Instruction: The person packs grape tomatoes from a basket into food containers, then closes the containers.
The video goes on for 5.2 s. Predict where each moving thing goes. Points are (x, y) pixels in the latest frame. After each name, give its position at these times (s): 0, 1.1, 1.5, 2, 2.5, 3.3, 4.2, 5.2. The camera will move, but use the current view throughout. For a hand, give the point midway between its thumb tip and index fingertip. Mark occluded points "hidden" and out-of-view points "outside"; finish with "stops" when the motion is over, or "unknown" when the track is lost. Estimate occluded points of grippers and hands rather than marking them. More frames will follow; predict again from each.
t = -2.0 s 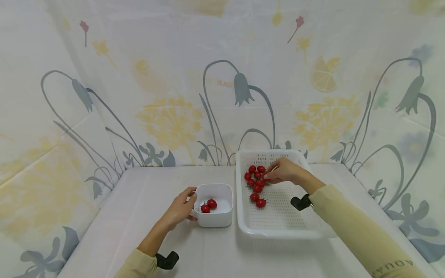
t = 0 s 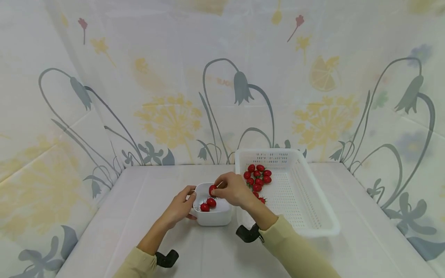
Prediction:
red grape tomato: (213, 191) (202, 197) (202, 199) stops
right hand: (215, 189) (203, 197) (204, 198) (208, 186) (231, 174) (261, 169) (268, 178) (270, 182)

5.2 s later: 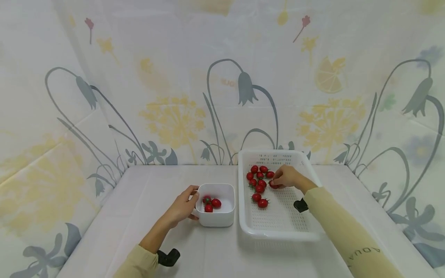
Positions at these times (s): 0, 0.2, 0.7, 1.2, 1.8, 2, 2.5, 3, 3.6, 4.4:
red grape tomato: (275, 185) (275, 183) (275, 182) (272, 183) (268, 185) (265, 185) (258, 185) (249, 186) (232, 191) (215, 194)
right hand: (273, 183) (274, 182) (274, 181) (271, 181) (267, 182) (264, 181) (257, 182) (250, 185) (232, 191) (216, 192)

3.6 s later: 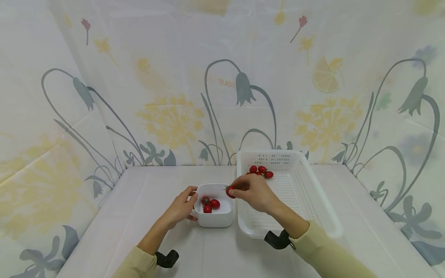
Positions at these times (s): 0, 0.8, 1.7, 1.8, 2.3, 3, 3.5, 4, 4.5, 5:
red grape tomato: (231, 192) (214, 194) (208, 196) (207, 197) (205, 202) hidden hidden (218, 210) stops
right hand: (231, 191) (214, 193) (208, 196) (208, 197) (210, 201) (207, 201) (210, 193) (232, 183) (256, 181) (267, 179)

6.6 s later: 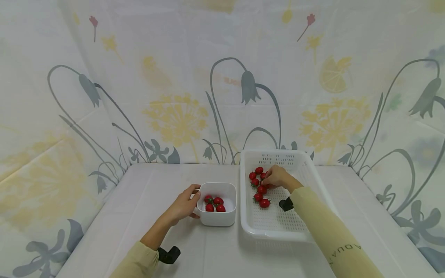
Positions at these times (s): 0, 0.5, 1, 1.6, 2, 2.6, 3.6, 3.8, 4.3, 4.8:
red grape tomato: (264, 176) (266, 181) (264, 178) (258, 174) (252, 173) (242, 177) (216, 191) (215, 191) (208, 196) (212, 195)
right hand: (264, 183) (265, 179) (264, 175) (259, 170) (255, 171) (243, 175) (217, 189) (216, 188) (209, 191) (211, 193)

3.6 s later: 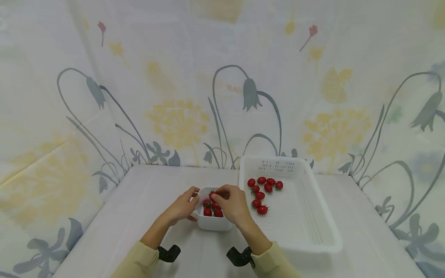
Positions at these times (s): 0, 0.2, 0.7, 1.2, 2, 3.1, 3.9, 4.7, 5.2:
red grape tomato: (214, 196) (213, 196) (206, 201) (210, 200) (207, 204) (213, 208) stops
right hand: (216, 194) (214, 193) (208, 196) (209, 198) (211, 203) (234, 179) (268, 173) (283, 179) (281, 184)

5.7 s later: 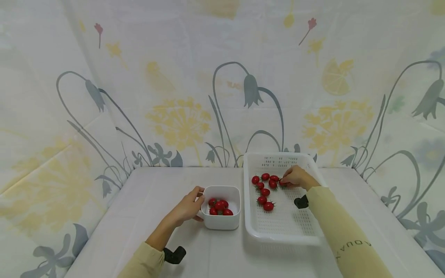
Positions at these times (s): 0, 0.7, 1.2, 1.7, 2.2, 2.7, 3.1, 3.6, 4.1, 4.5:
red grape tomato: (284, 182) (285, 178) (280, 176) (277, 175) (271, 178) (260, 183) (251, 185) (235, 189) (222, 193) (215, 197)
right hand: (284, 182) (285, 175) (281, 173) (278, 173) (272, 175) (261, 182) (252, 183) (236, 187) (223, 191) (216, 194)

